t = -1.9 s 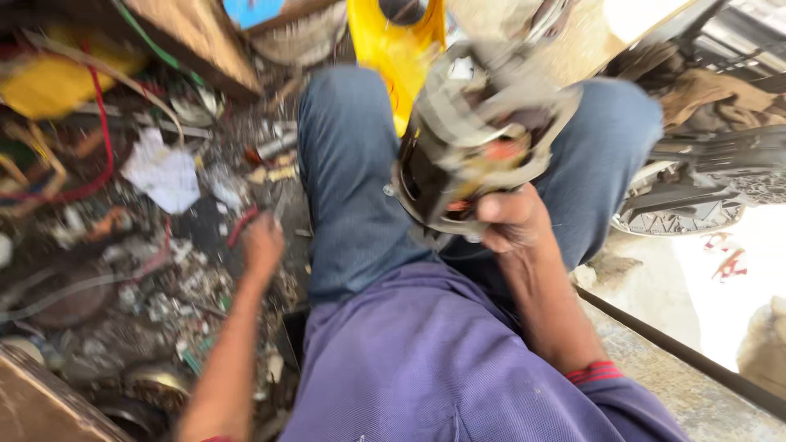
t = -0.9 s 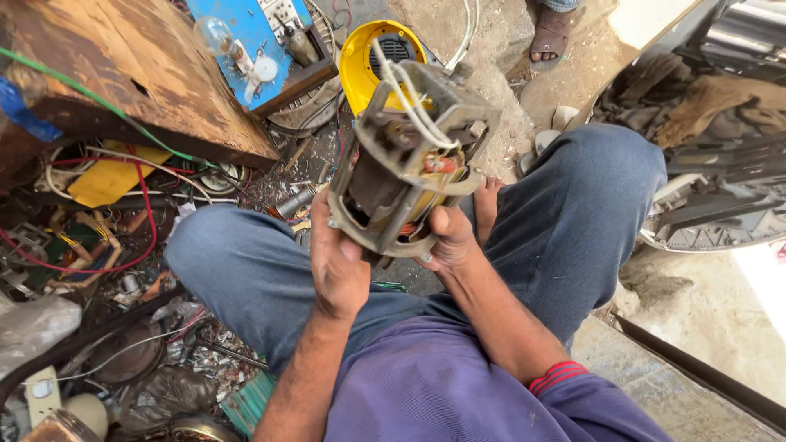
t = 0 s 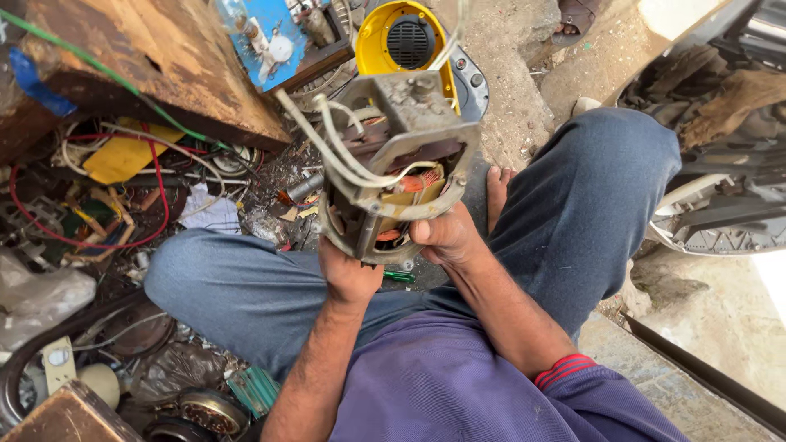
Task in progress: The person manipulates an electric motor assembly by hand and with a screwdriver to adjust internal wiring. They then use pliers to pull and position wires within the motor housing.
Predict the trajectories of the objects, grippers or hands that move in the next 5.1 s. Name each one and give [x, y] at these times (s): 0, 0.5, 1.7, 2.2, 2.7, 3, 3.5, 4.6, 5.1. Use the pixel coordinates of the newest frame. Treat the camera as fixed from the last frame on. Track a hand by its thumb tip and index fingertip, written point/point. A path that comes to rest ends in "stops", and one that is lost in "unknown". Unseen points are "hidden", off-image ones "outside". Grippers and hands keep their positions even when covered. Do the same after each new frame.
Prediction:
metal electric motor with white wires: [398, 166] [400, 157] [406, 161] [420, 161] [397, 188] [398, 166] [395, 170] [404, 167] [410, 156]
left hand: [367, 229]/[367, 196] [348, 238]/[362, 194] [361, 244]/[367, 189] [354, 255]/[368, 190] [336, 257]/[358, 202] [370, 234]/[357, 203] [370, 235]/[356, 208] [371, 228]/[364, 199] [381, 225]/[342, 181]
right hand: [420, 230]/[383, 171] [419, 220]/[384, 163] [421, 224]/[394, 163] [427, 241]/[400, 178] [440, 273]/[396, 182] [456, 141]/[420, 113] [439, 165]/[413, 118] [458, 156]/[426, 123] [477, 148]/[441, 121]

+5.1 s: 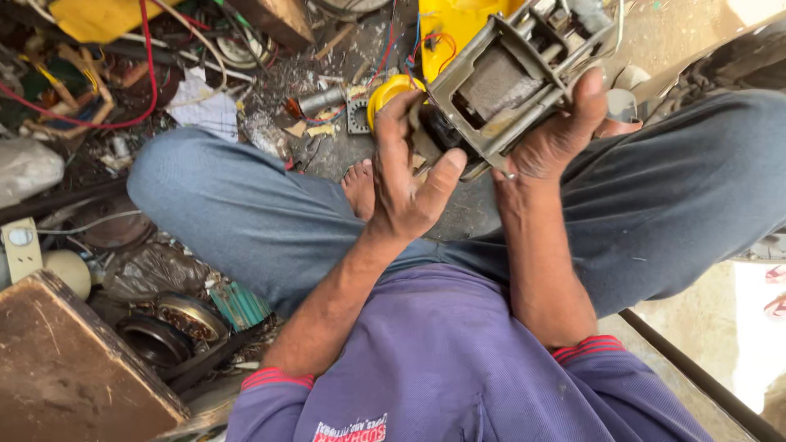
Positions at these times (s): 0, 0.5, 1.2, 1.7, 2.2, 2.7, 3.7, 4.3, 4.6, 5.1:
metal electric motor with white wires: [510, 80] [505, 96] [511, 88] [542, 82] [546, 85] [568, 94] [628, 94] [575, 91] [569, 101] [563, 104]
red-handled pliers: hidden hidden hidden [441, 229] [503, 211] [406, 278] [437, 134] [449, 196] stops
left hand: [455, 158]/[417, 95] [155, 140]/[142, 119] [291, 172]/[277, 162] [442, 271]/[441, 240] [505, 260]/[501, 246] [470, 243]/[474, 219] [429, 177]/[411, 162] [430, 120]/[453, 113] [475, 148]/[480, 96] [472, 147]/[480, 101]
right hand: [599, 86]/[551, 45] [573, 71]/[525, 59] [586, 67]/[519, 47] [630, 79]/[566, 37] [642, 79]/[575, 39] [664, 76]/[578, 33] [746, 96]/[641, 27] [704, 103]/[579, 36] [687, 121]/[601, 33] [671, 130]/[595, 32]

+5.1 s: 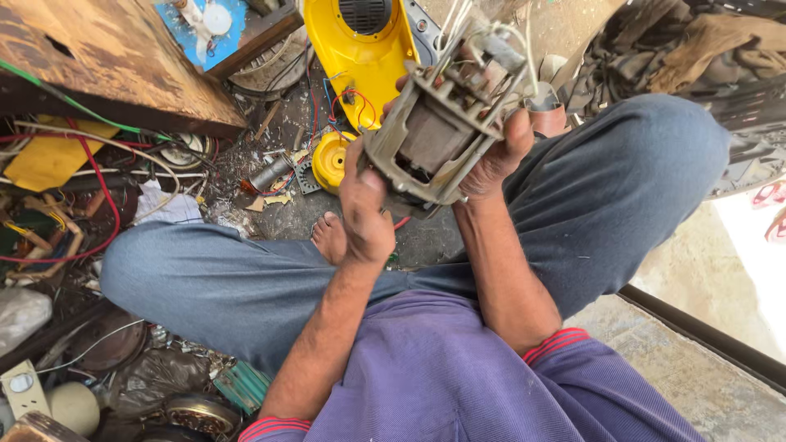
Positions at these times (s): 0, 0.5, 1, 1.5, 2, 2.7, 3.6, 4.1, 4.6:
metal electric motor with white wires: [445, 120] [435, 117] [436, 114] [442, 111] [427, 114] [406, 125] [414, 129] [411, 130] [409, 133]
left hand: [383, 177]/[380, 135] [377, 175]/[374, 126] [411, 183]/[389, 133] [391, 175]/[393, 136] [379, 179]/[376, 131] [340, 184]/[355, 143] [367, 187]/[355, 137] [359, 182]/[363, 137] [361, 182]/[359, 141]
right hand: [529, 122]/[449, 56] [521, 118]/[468, 56] [523, 108]/[469, 70] [525, 110]/[480, 69] [498, 120]/[457, 73] [472, 144]/[456, 68] [472, 136]/[447, 69] [468, 122]/[443, 69] [467, 127]/[441, 65]

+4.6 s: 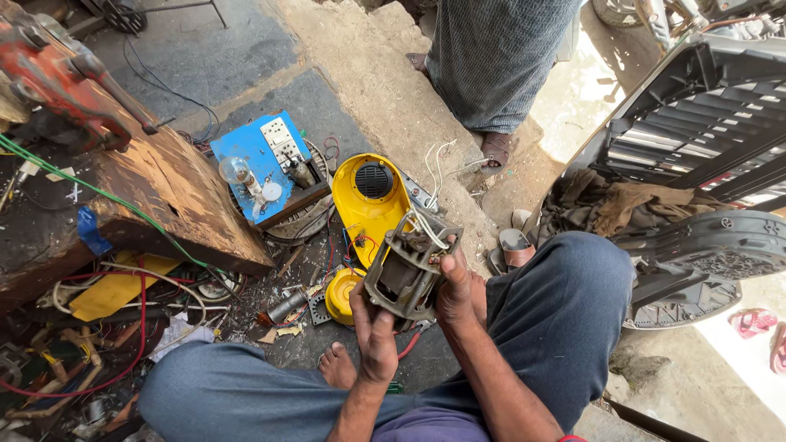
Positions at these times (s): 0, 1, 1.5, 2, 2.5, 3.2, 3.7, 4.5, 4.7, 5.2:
metal electric motor with white wires: [411, 268] [419, 265] [414, 269] [431, 260] [432, 260] [402, 280] [404, 287] [433, 263] [438, 261] [449, 252]
red-handled pliers: [411, 338] [411, 338] [411, 338] hidden hidden [391, 349] [225, 377] [306, 344] [349, 370] [360, 367]
left hand: [378, 307]/[375, 276] [394, 310]/[395, 274] [380, 306]/[395, 271] [415, 355]/[409, 343] [410, 336]/[403, 314] [377, 390]/[353, 339] [324, 382]/[292, 339] [314, 395]/[284, 362] [346, 406]/[340, 387] [349, 421]/[346, 377]
right hand: [449, 261]/[429, 221] [460, 259]/[442, 223] [455, 257]/[439, 219] [436, 301]/[473, 231] [429, 300]/[472, 229] [389, 317]/[423, 243] [391, 323]/[428, 250] [479, 251]/[441, 235] [487, 241]/[445, 230] [499, 248]/[471, 230]

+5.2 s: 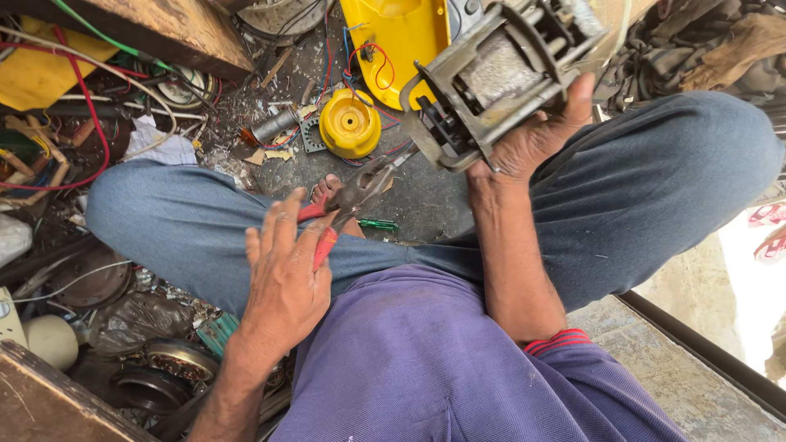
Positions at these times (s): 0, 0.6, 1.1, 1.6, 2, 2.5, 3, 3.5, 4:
metal electric motor with white wires: [504, 80] [504, 74] [496, 84] [492, 79] [502, 75] [556, 64] [537, 72] [562, 68] [580, 58]
red-handled pliers: [344, 206] [350, 207] [368, 229] [376, 242] [373, 222] [375, 186] [419, 176] stops
round yellow plastic cap: [350, 124] [350, 124] [350, 124] [350, 124] [350, 124] [350, 124] [348, 107] [337, 132] [443, 124]
left hand: [323, 262]/[325, 215] [342, 254]/[330, 247] [367, 302]/[363, 300] [364, 294]/[370, 308] [361, 290]/[368, 301] [369, 227]/[371, 226] [398, 146]/[378, 114] [343, 148]/[324, 130] [435, 140]/[435, 134]
right hand: [588, 89]/[549, 51] [590, 85]/[557, 34] [592, 74]/[510, 31] [585, 64]/[491, 24] [593, 67]/[513, 19] [647, 74]/[568, 16] [615, 77]/[572, 40] [640, 71]/[610, 30] [654, 74]/[626, 34]

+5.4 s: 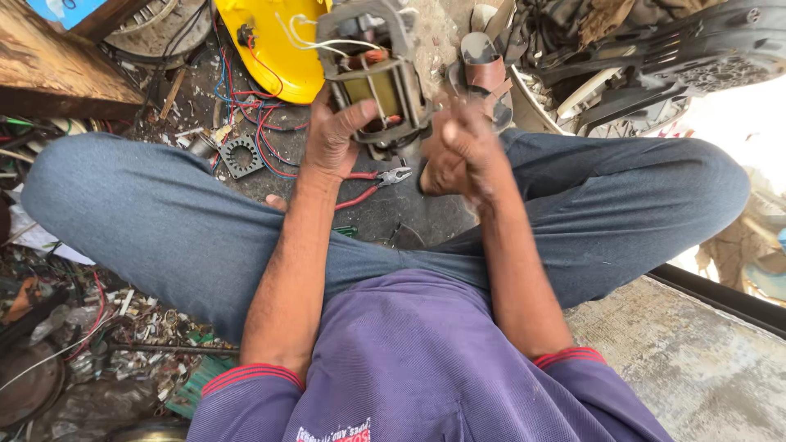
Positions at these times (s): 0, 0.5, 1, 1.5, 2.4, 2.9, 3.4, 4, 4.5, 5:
metal electric motor with white wires: [372, 76] [390, 92] [409, 105] [407, 99] [405, 104] [473, 96] [462, 117] [429, 131] [440, 129] [443, 123]
red-handled pliers: [372, 183] [372, 183] [372, 183] [372, 183] [372, 183] [372, 183] [380, 190] [222, 190] [360, 166] [364, 155]
left hand: [374, 110]/[372, 60] [383, 126]/[382, 78] [401, 146]/[393, 82] [401, 142]/[389, 81] [410, 146]/[380, 75] [391, 146]/[372, 93] [383, 200]/[374, 190] [252, 238]/[236, 188] [353, 218]/[325, 173] [364, 199]/[332, 158]
right hand: [442, 125]/[445, 77] [402, 161]/[401, 122] [388, 186]/[416, 116] [384, 181]/[408, 112] [413, 177]/[436, 94] [445, 152]/[485, 82] [435, 181]/[485, 93] [401, 184]/[467, 84] [395, 175]/[478, 86] [401, 172]/[482, 84]

